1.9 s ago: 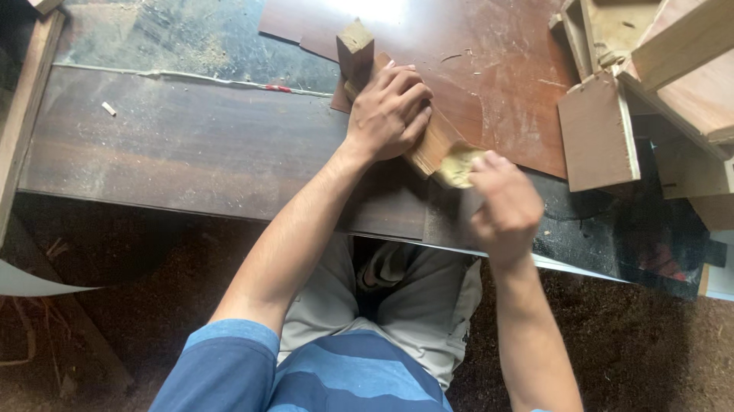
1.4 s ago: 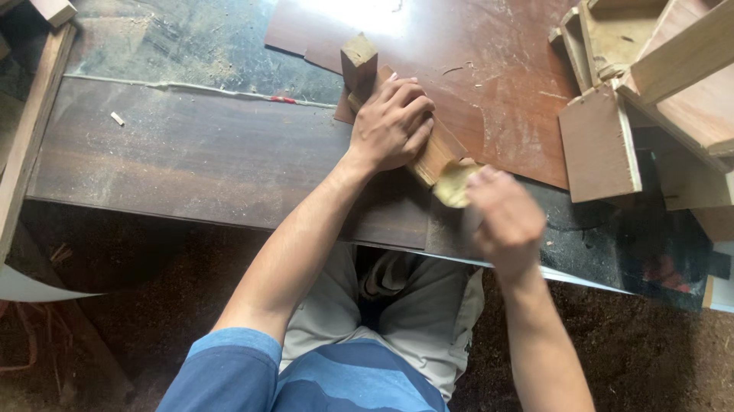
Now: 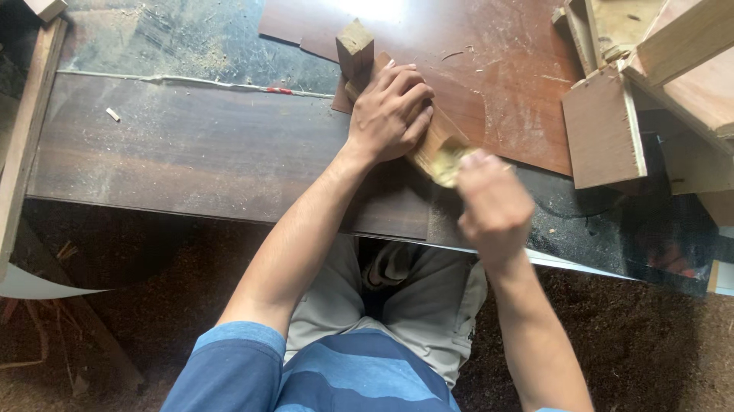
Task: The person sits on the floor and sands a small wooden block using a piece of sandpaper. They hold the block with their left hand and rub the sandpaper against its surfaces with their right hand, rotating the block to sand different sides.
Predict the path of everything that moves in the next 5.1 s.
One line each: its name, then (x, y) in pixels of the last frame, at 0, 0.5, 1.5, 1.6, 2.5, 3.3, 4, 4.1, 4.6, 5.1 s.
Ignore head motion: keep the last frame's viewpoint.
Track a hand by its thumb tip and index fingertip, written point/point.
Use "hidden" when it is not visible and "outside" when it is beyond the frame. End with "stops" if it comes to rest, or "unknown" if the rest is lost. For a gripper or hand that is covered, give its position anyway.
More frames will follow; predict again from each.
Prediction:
wooden block with two short legs: (411, 117) (410, 119) (409, 118) (408, 121) (395, 132) (394, 129) (393, 128) (392, 128) (395, 126) (398, 126)
piece of sandpaper: (452, 166) (473, 158) (522, 150) (522, 155) (444, 185) (443, 186) (449, 179) (450, 176) (450, 181) (456, 173)
left hand: (429, 109)/(427, 94) (429, 108)/(426, 96) (427, 108)/(422, 88) (429, 115)/(421, 92) (421, 114)/(409, 102) (423, 114)/(411, 101) (423, 115)/(410, 104) (424, 113)/(410, 102) (425, 111)/(412, 98) (430, 110)/(417, 99)
right hand: (482, 174)/(471, 162) (493, 180)/(476, 166) (545, 170)/(534, 155) (548, 185)/(537, 172) (465, 190)/(459, 185) (460, 190)/(449, 187) (461, 187)/(453, 183) (459, 183)/(455, 182) (473, 198)/(458, 187) (488, 193)/(467, 180)

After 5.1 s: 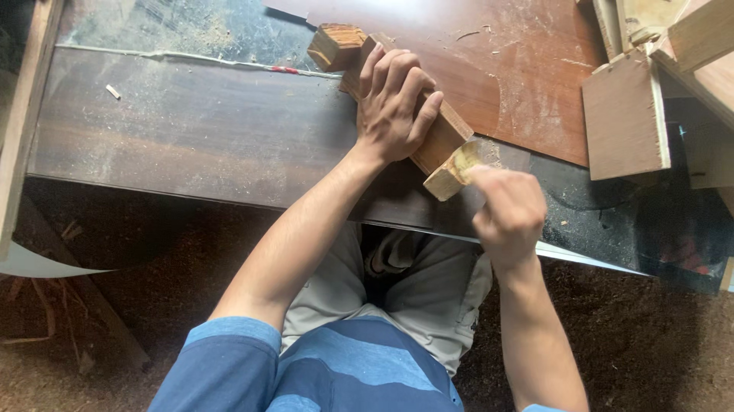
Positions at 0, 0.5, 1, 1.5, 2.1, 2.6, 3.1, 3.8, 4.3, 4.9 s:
wooden block with two short legs: (406, 112) (403, 110) (412, 103) (411, 102) (407, 95) (369, 83) (371, 85) (370, 82) (367, 74) (369, 82)
piece of sandpaper: (466, 162) (460, 161) (503, 132) (516, 159) (490, 170) (460, 131) (467, 118) (464, 110) (468, 87) (467, 81)
left hand: (440, 95)/(427, 83) (438, 94)/(425, 84) (453, 88)/(437, 69) (448, 84)/(423, 72) (448, 71)/(424, 66) (393, 50)/(375, 52) stops
right hand: (499, 184)/(477, 171) (485, 180)/(472, 169) (506, 160)/(506, 143) (518, 166)/(518, 146) (486, 170)/(488, 156) (459, 138)/(465, 110) (462, 123)/(456, 119) (457, 130)/(459, 112) (460, 130)/(456, 102) (472, 111)/(466, 81)

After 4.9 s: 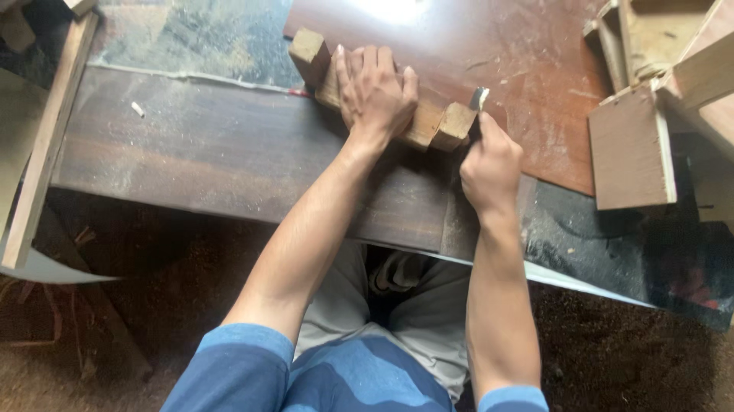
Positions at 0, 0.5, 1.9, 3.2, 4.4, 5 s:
piece of sandpaper: (478, 104) (473, 101) (474, 101) (464, 110) (479, 114) (480, 114)
right hand: (482, 133)/(477, 104) (482, 138)/(474, 103) (492, 132)/(476, 105) (487, 134)/(474, 110) (493, 146)/(477, 137) (483, 135)/(477, 131)

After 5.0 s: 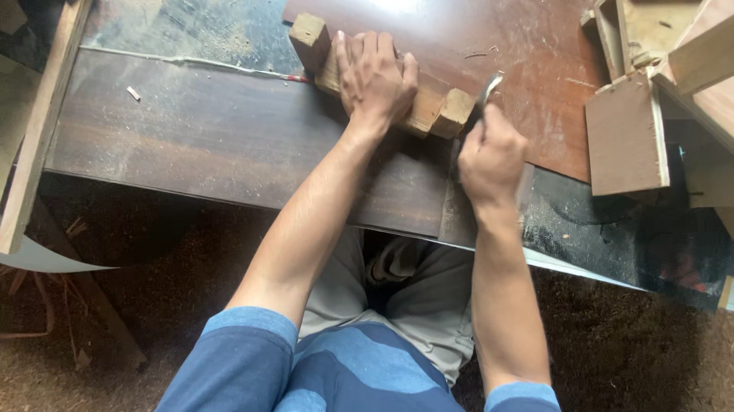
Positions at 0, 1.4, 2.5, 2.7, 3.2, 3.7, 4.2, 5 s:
wooden block with two short legs: (382, 84) (386, 88) (384, 94) (377, 110) (368, 122) (378, 163) (373, 156) (366, 155)
piece of sandpaper: (481, 105) (466, 134) (467, 142) (469, 154) (470, 158) (458, 127) (431, 99) (412, 112)
left hand: (409, 61)/(389, 58) (407, 60)/(391, 56) (425, 89)/(390, 55) (418, 103)/(375, 74) (400, 150)/(358, 91) (411, 203)/(358, 141) (384, 206)/(364, 150) (372, 211)/(361, 142)
right hand: (483, 126)/(478, 123) (469, 146)/(469, 144) (475, 140)/(472, 122) (477, 145)/(479, 125) (478, 150)/(479, 130) (445, 138)/(449, 120) (428, 133)/(425, 113) (422, 145)/(412, 128)

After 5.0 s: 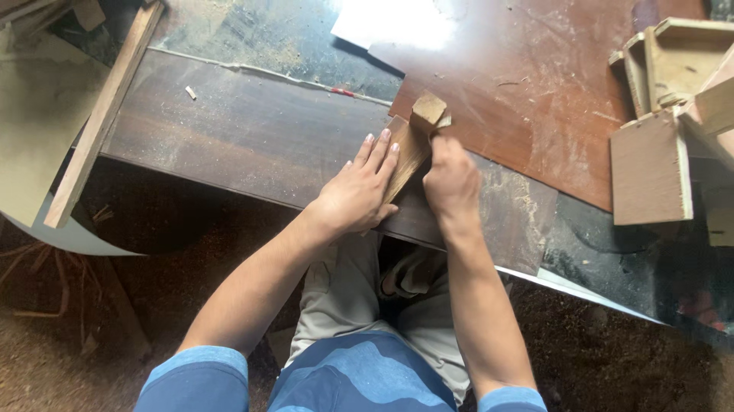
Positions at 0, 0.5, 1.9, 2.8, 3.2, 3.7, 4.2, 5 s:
piece of sandpaper: (443, 124) (450, 111) (440, 123) (440, 124) (443, 126) (443, 124) (443, 130) (413, 162)
left hand: (396, 211)/(393, 146) (394, 208)/(392, 145) (392, 207)/(391, 143) (392, 208)/(391, 144) (392, 208)/(391, 145) (393, 208)/(391, 142) (394, 212)/(391, 146) (390, 182)/(409, 111)
right hand: (449, 155)/(440, 139) (452, 136)/(443, 131) (449, 147)/(439, 136) (449, 153)/(442, 139) (452, 143)/(441, 130) (450, 152)/(439, 133) (452, 148)/(441, 133) (422, 182)/(414, 158)

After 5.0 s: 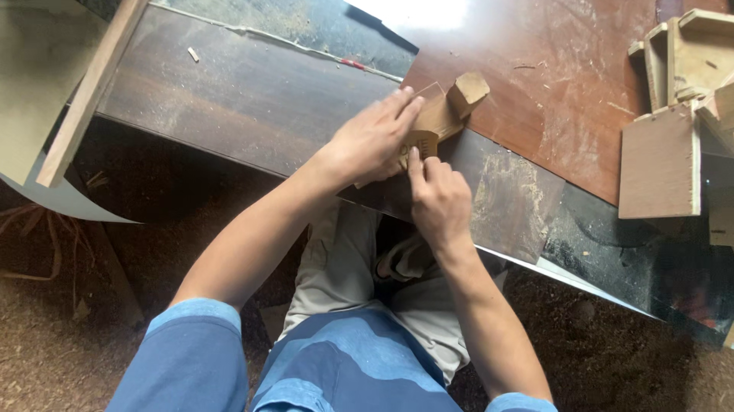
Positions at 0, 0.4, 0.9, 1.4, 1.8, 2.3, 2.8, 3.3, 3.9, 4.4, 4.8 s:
wooden block with two short legs: (411, 128) (396, 135) (406, 126) (421, 118) stops
piece of sandpaper: (421, 147) (398, 158) (441, 127) (428, 136) (417, 138) (401, 156) (458, 131) (429, 147) (456, 122) (435, 124) (445, 121)
left hand: (396, 166)/(420, 92) (360, 175)/(348, 129) (357, 135)/(357, 142) (378, 129)/(376, 137) (377, 128)/(377, 135) (377, 129)/(377, 136) (377, 132)/(374, 138) (374, 130)/(372, 137) (371, 135)/(369, 140) (373, 132)/(374, 138) (374, 131)/(375, 136)
right hand: (429, 167)/(423, 142) (420, 171)/(405, 148) (436, 161)/(426, 138) (436, 160)/(425, 144) (434, 160)/(427, 140) (431, 170)/(415, 155) (459, 157)/(446, 142) (447, 156)/(439, 145) (461, 148)/(444, 128) (446, 144)/(428, 128) (456, 148)/(438, 132)

